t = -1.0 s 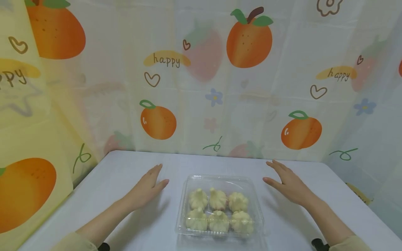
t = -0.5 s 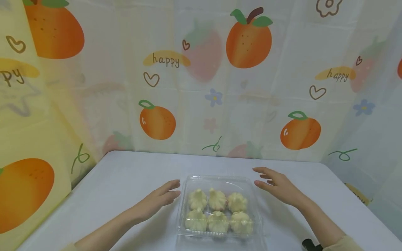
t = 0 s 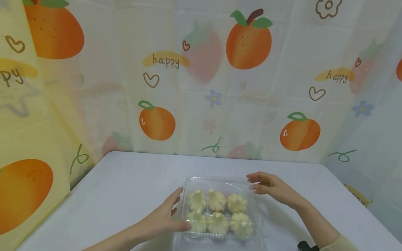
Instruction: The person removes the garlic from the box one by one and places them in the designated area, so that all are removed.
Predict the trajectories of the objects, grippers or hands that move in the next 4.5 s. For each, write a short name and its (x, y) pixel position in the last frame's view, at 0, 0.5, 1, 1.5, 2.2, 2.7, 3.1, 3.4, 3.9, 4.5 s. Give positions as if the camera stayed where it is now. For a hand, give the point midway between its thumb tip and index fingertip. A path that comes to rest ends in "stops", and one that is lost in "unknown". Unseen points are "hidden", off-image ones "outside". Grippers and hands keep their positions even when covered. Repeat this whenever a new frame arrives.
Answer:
left hand: (183, 202) (185, 210) stops
right hand: (246, 181) (246, 185) (245, 185) (245, 186) (245, 187) stops

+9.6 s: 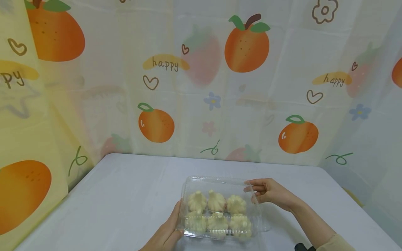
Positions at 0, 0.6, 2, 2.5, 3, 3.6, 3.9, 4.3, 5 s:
clear plastic clamshell box: (220, 209) (219, 209) (218, 200) (217, 198) (217, 202) stops
left hand: (180, 211) (180, 211) (180, 173) (180, 163) (180, 169) (180, 172) (177, 167) (181, 169) (195, 200)

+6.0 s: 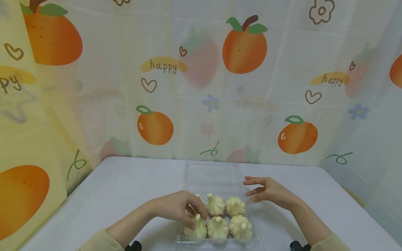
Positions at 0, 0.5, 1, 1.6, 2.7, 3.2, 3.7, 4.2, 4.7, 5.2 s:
white garlic bulb: (195, 229) (195, 228) (196, 229) (196, 223) (191, 186) (176, 172) (167, 170) (164, 171) (163, 176) (162, 179)
left hand: (197, 223) (196, 224) (199, 223) (197, 217) (188, 180) (173, 166) (164, 163) (161, 163) (162, 169) (161, 173)

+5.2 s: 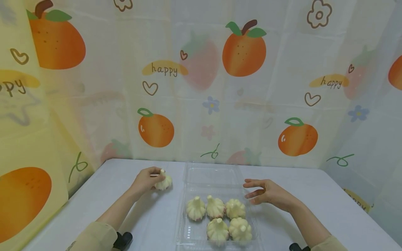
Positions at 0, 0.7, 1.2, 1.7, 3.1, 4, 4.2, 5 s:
left hand: (162, 174) (162, 177) (162, 178) (162, 177) (166, 164) (198, 178) (205, 188) (216, 217)

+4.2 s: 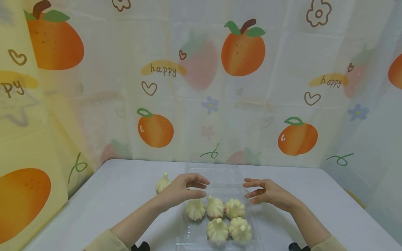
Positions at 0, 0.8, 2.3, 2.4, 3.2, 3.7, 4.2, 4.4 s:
white garlic bulb with purple streaks: (217, 230) (217, 230) (218, 231) (218, 231) (217, 231) (217, 230) (214, 220) (213, 214)
left hand: (204, 188) (215, 217) (218, 228) (218, 229) (219, 226) (219, 225) (216, 215) (214, 209)

